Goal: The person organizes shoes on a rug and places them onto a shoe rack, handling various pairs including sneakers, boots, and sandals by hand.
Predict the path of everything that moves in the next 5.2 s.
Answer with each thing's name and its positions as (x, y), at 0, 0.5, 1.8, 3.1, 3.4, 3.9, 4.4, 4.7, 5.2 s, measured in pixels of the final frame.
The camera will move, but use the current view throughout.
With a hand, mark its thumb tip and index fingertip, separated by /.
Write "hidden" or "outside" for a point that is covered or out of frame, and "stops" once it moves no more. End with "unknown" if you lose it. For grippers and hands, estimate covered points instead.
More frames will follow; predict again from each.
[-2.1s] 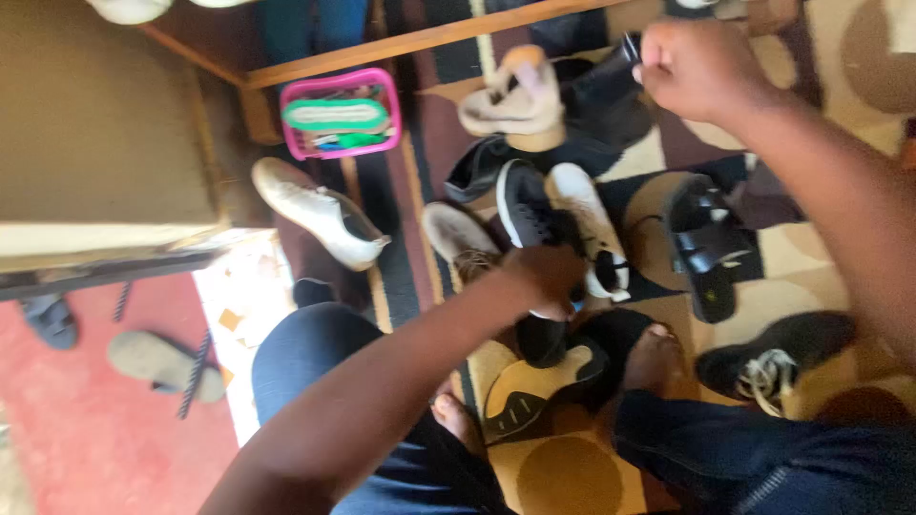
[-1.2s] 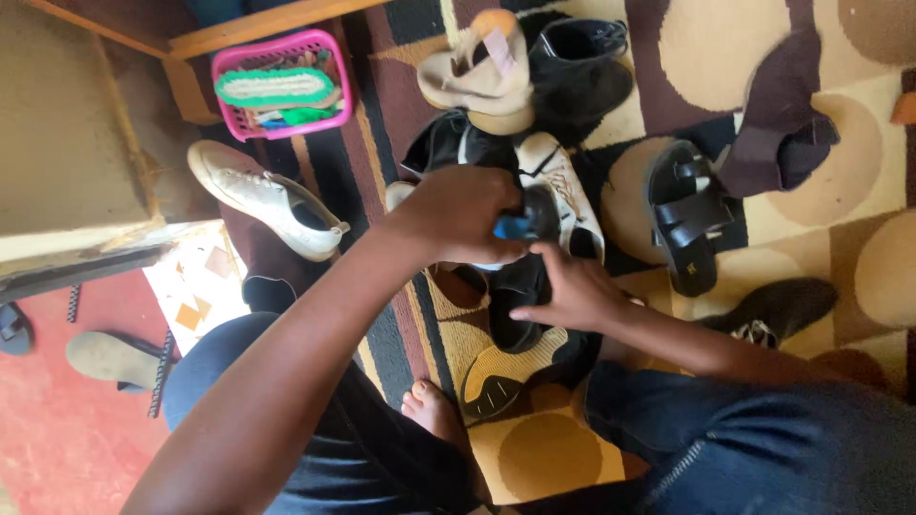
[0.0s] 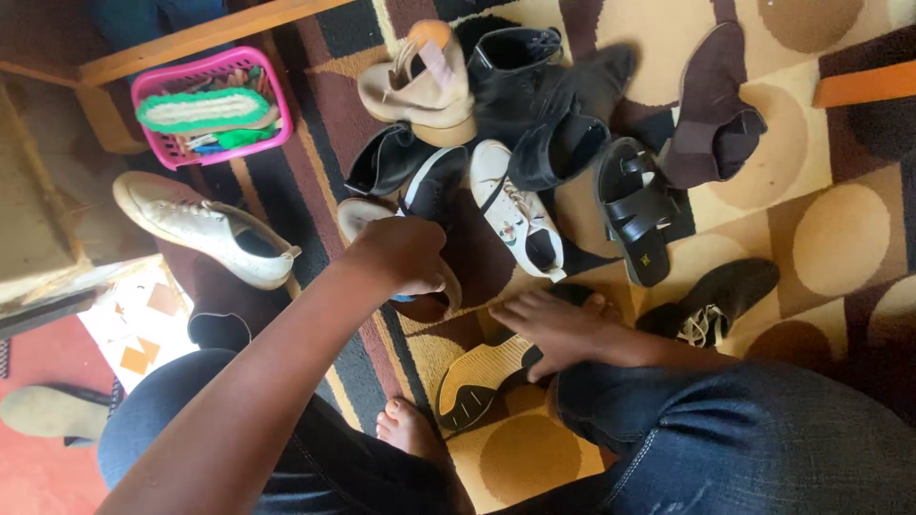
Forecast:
black sneaker with blue heel: (426, 207) (429, 209) (411, 227) (426, 241) (407, 194) (367, 69) (330, 62) (320, 17) outside
black sneaker with blue heel: (494, 375) (534, 333) (567, 117) (513, 89) stops
left hand: (433, 284)/(423, 263) (448, 276)/(430, 261) (499, 349)/(484, 334) (391, 218)/(394, 203) (340, 156)/(368, 131) (311, 72)/(310, 45) (312, 68)/(281, 23) (314, 86)/(274, 17) (308, 77)/(291, 12)
right hand: (528, 376)/(493, 312) (557, 337)/(550, 301) (582, 194)/(544, 207) (535, 153)/(533, 145) (460, 117)/(474, 109) (349, 93)/(332, 48) (336, 41)/(344, 36) (320, 26)/(338, 18) (342, 1)/outside

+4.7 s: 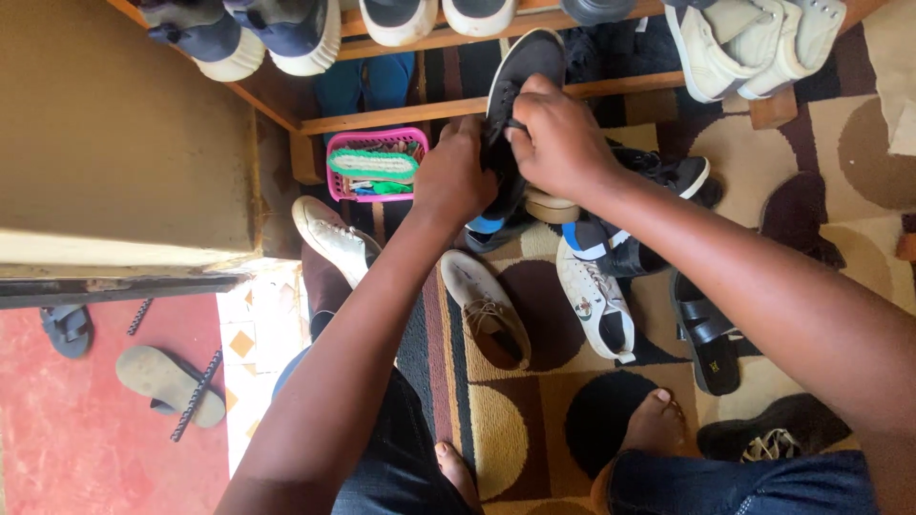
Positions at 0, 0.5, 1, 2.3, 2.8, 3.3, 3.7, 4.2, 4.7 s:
black sneaker with blue heel: (512, 129) (520, 111) (509, 100) (511, 105) (572, 79) (652, 59) (647, 48) (640, 60) (646, 50)
left hand: (487, 171)/(477, 122) (500, 166)/(512, 126) (504, 155)/(515, 144) (502, 118)/(517, 133) (536, 166)/(532, 150) (545, 200)/(541, 167) (540, 215)/(534, 183) (538, 219)/(533, 184) (531, 223)/(526, 189)
right hand: (513, 135)/(530, 133) (527, 121)/(537, 121) (499, 126)/(523, 130) (499, 159)/(521, 116) (596, 78)/(603, 56) (684, 39)/outside (663, 49)/(668, 18) (642, 96)/(673, 98) (641, 68)/(631, 84)

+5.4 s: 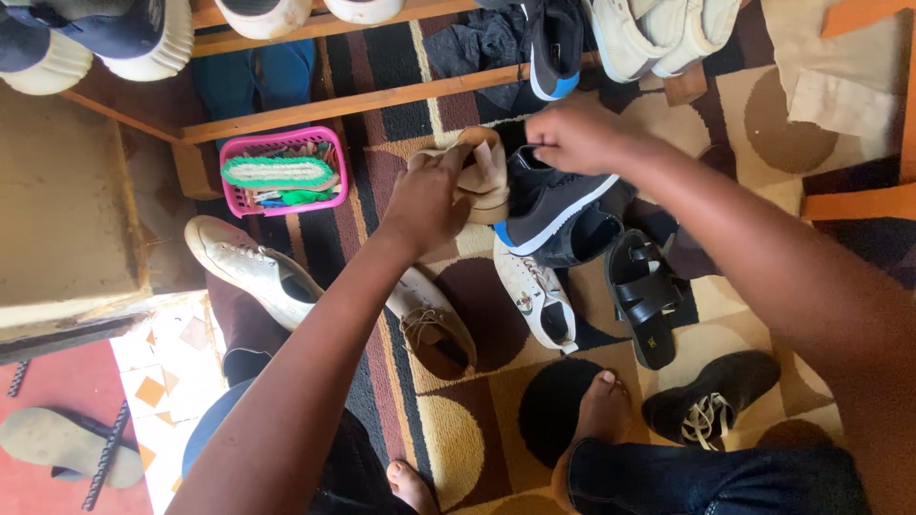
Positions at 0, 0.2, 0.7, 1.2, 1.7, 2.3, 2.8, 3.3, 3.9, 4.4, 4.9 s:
black sneaker with blue heel: (558, 205) (558, 205) (558, 205) (560, 181) (558, 219) (573, 197) (469, 202) (379, 150) (384, 145) (387, 139) (360, 143)
tan suede lace-up boot: (475, 173) (470, 183) (455, 185) (455, 197) (457, 214) (418, 283) stops
left hand: (466, 202)/(464, 144) (459, 204)/(462, 187) (445, 201)/(453, 197) (471, 233)/(481, 228) (483, 264)/(493, 258) (473, 183)/(476, 169) (418, 109)/(412, 109) (410, 151)/(401, 143) (404, 166)/(395, 145) (396, 137)/(393, 133) (374, 138)/(353, 130)
right hand: (537, 156)/(541, 152) (524, 160)/(534, 159) (524, 137)/(527, 129) (520, 245)/(525, 235) (560, 241)/(565, 220) (626, 203)/(602, 188) (604, 215)/(573, 204) (461, 237)/(444, 212) (449, 239)/(434, 213) (424, 232)/(430, 197) (448, 208)/(445, 189)

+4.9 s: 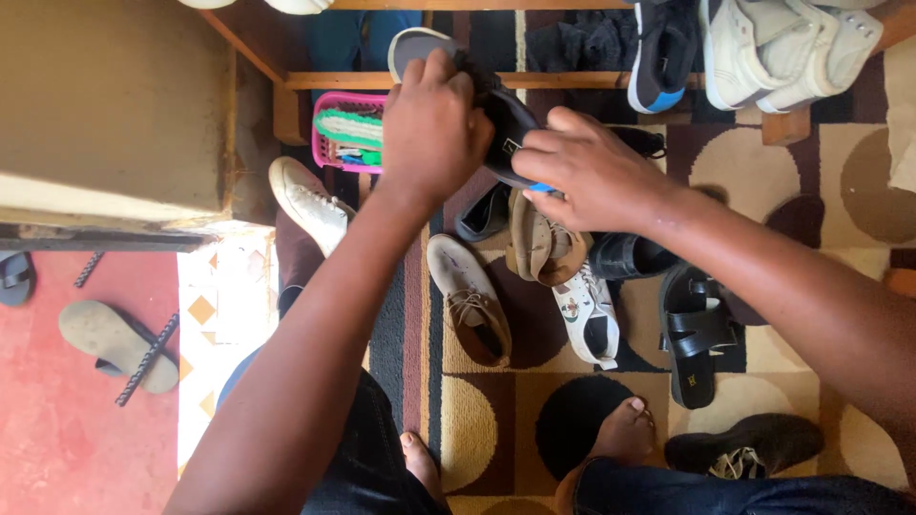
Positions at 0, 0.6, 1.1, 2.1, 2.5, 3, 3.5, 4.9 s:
black sneaker with blue heel: (487, 112) (474, 114) (476, 120) (564, 50) (595, 28) (608, 43) stops
tan suede lace-up boot: (544, 237) (544, 237) (544, 237) (544, 237) (544, 237) (544, 237) (544, 237) (537, 206)
left hand: (477, 116)/(459, 105) (485, 134)/(457, 140) (480, 131)/(456, 139) (487, 124)/(469, 117) (490, 143)/(480, 130) (496, 147)/(486, 132) (502, 150)/(492, 132) (495, 184)/(487, 172)
right hand: (531, 196)/(534, 177) (513, 188)/(517, 162) (531, 185)/(535, 166) (571, 66)/(579, 76) (585, 46)/(607, 49) (592, 121)/(606, 90) (619, 120)/(622, 80) (543, 238)/(571, 247)

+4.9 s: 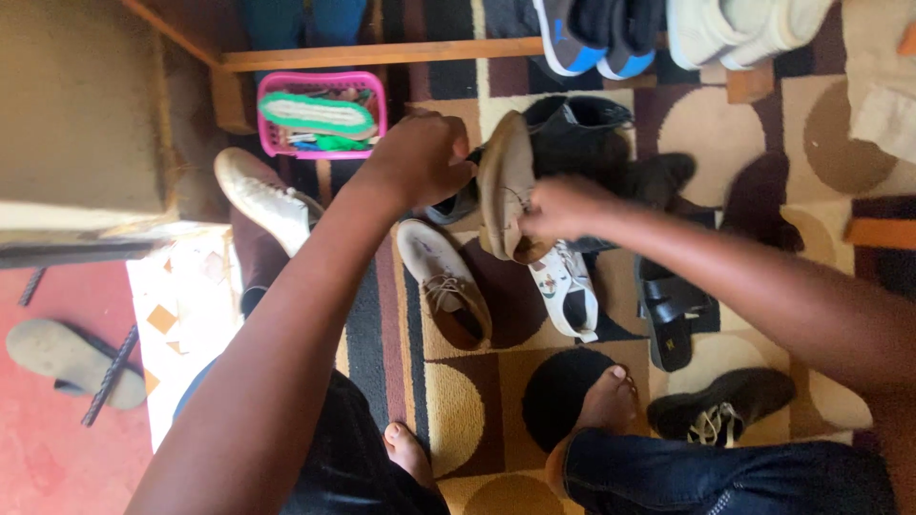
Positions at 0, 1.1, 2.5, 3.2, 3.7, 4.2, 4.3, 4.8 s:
black lace-up boot: (575, 140) (575, 140) (572, 190) (560, 165) (579, 123) (529, 52) (520, 36) (508, 17)
black lace-up boot: (458, 200) (458, 200) (482, 172) (412, 180) (430, 189) (433, 217) stops
tan suede lace-up boot: (512, 192) (523, 308) stops
left hand: (467, 171)/(458, 159) (462, 183)/(465, 178) (452, 196)/(437, 174) (391, 156)/(390, 149) (411, 190)/(409, 179) (494, 138)/(482, 124) (512, 134)/(496, 117) (507, 142)/(492, 123)
right hand: (523, 222)/(551, 230) (552, 222)/(553, 236) (579, 190)/(599, 201) (593, 177)/(606, 164) (620, 140)/(607, 126) (559, 76)/(564, 57) (545, 55)/(556, 38) outside/(537, 14)

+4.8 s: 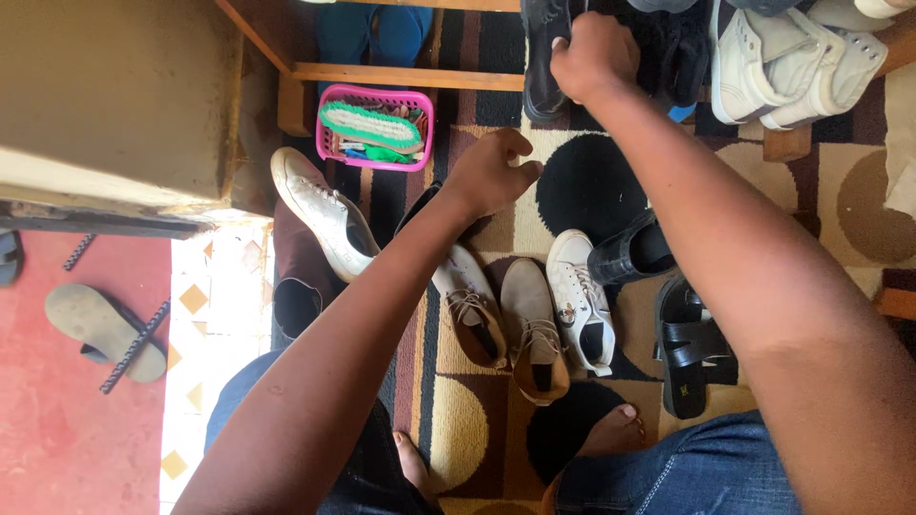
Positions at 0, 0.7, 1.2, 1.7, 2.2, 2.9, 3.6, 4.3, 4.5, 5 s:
black lace-up boot: (422, 209) (422, 209) (422, 209) (422, 209) (450, 219) (464, 204) (456, 192) (459, 165) (461, 174) (463, 161)
left hand: (537, 170)/(525, 151) (518, 170)/(505, 161) (508, 167)/(500, 157) (511, 167)/(499, 155) (433, 165)/(443, 163) (437, 212)/(454, 197) (453, 168)/(458, 159) (459, 159)/(461, 150) (461, 151)/(459, 143) (465, 156)/(460, 134)
right hand: (554, 35)/(576, 57) (563, 68)/(558, 90) (576, 71)/(554, 86) (566, 65)/(537, 95) (455, 192)/(474, 213) (477, 187)/(476, 196) (483, 189)/(495, 202) (483, 180)/(496, 160) (489, 162)/(495, 158) (484, 156)/(487, 146)

